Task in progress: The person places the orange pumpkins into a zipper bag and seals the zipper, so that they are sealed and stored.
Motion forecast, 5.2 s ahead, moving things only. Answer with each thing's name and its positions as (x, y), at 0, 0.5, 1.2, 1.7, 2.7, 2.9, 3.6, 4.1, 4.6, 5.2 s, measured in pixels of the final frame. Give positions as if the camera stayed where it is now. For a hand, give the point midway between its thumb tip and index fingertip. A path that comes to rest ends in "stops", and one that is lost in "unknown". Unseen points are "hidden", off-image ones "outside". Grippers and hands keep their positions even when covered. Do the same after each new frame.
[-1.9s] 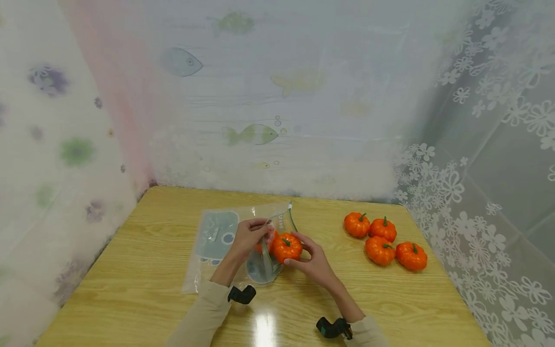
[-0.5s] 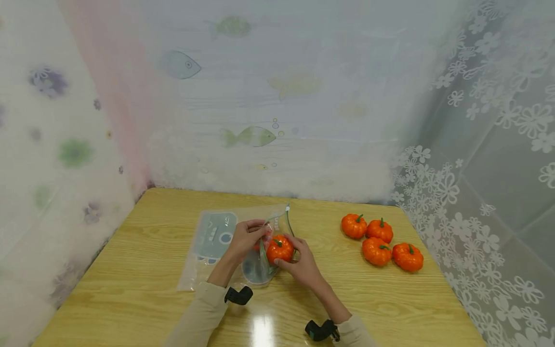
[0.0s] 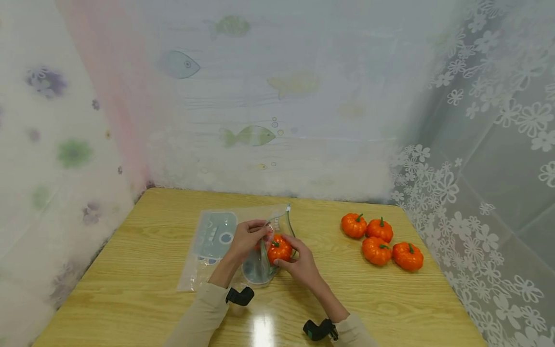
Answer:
small orange pumpkin: (279, 250) (278, 250) (276, 249) (274, 245) stops
right hand: (276, 247) (273, 247) (272, 244) (270, 241) (268, 239) (268, 239) (277, 239) (298, 238) (331, 241) (365, 238)

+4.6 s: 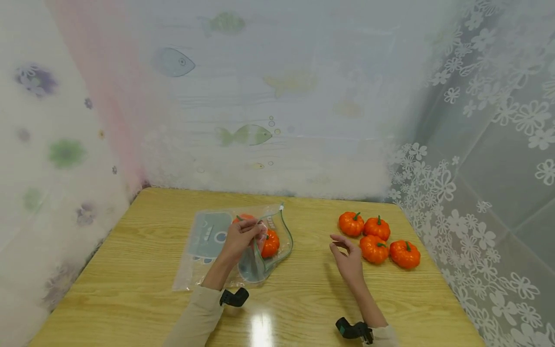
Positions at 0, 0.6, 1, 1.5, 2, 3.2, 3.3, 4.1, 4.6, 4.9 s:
small orange pumpkin: (374, 250) (374, 250) (374, 250) (375, 253) (377, 254) (363, 247) (362, 248) (357, 245) (347, 245) (343, 246)
right hand: (328, 239) (362, 236) (374, 237) (381, 241) (381, 245) (364, 243) (363, 243) (358, 239) (349, 241) (343, 242)

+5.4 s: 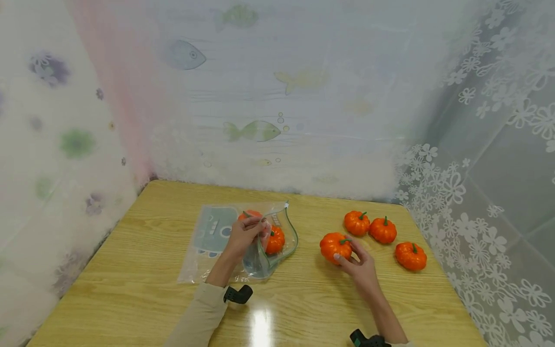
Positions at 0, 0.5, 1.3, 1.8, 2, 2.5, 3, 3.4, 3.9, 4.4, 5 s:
small orange pumpkin: (251, 220) (251, 220) (251, 220) (251, 220) (251, 220) (246, 219) (241, 219) (239, 218) (234, 217) stops
small orange pumpkin: (273, 240) (273, 240) (273, 240) (273, 240) (273, 240) (268, 237) (261, 239) (258, 237) hidden hidden hidden
small orange pumpkin: (336, 249) (327, 254) (308, 255) (297, 253) (294, 252) (288, 248) (283, 245) (281, 243) (281, 238) (279, 242) (276, 241)
right hand: (337, 245) (328, 250) (309, 252) (297, 248) (293, 248) (288, 244) (283, 242) (280, 239) (278, 233) (275, 237) (272, 235)

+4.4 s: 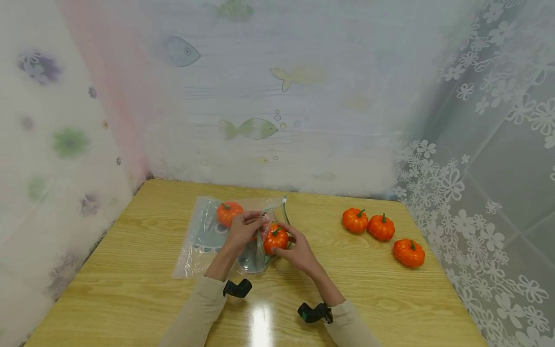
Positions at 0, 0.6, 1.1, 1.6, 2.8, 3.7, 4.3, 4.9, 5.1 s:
small orange pumpkin: (230, 214) (227, 213) (227, 213) (225, 212) (217, 209) stops
small orange pumpkin: (276, 239) (273, 239) (271, 242) (267, 242) (265, 232) stops

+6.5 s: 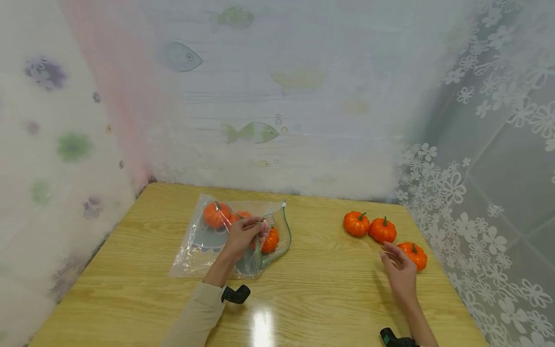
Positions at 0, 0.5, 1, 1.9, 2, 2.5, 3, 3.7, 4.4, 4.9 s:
small orange pumpkin: (412, 256) (411, 256) (411, 256) (406, 258) (405, 258) (403, 258) (382, 256) (332, 270) (290, 265) (274, 260)
right hand: (381, 248) (415, 249) (415, 252) (409, 253) (409, 253) (405, 253) (383, 251) (334, 266) (292, 261) (277, 254)

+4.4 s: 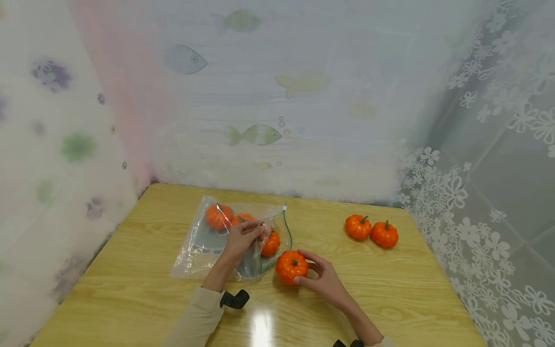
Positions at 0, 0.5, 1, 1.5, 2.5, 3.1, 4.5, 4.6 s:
small orange pumpkin: (219, 217) (219, 217) (214, 215) (212, 214) (213, 211) (211, 209) stops
small orange pumpkin: (243, 225) (243, 225) (241, 221) (238, 219) (238, 215) stops
small orange pumpkin: (268, 243) (268, 243) (267, 233) (264, 232) (263, 226) stops
small orange pumpkin: (292, 268) (276, 262) (275, 253) (269, 253) (267, 249) (262, 250) stops
right hand: (294, 263) (278, 257) (274, 246) (268, 247) (264, 242) (258, 243) stops

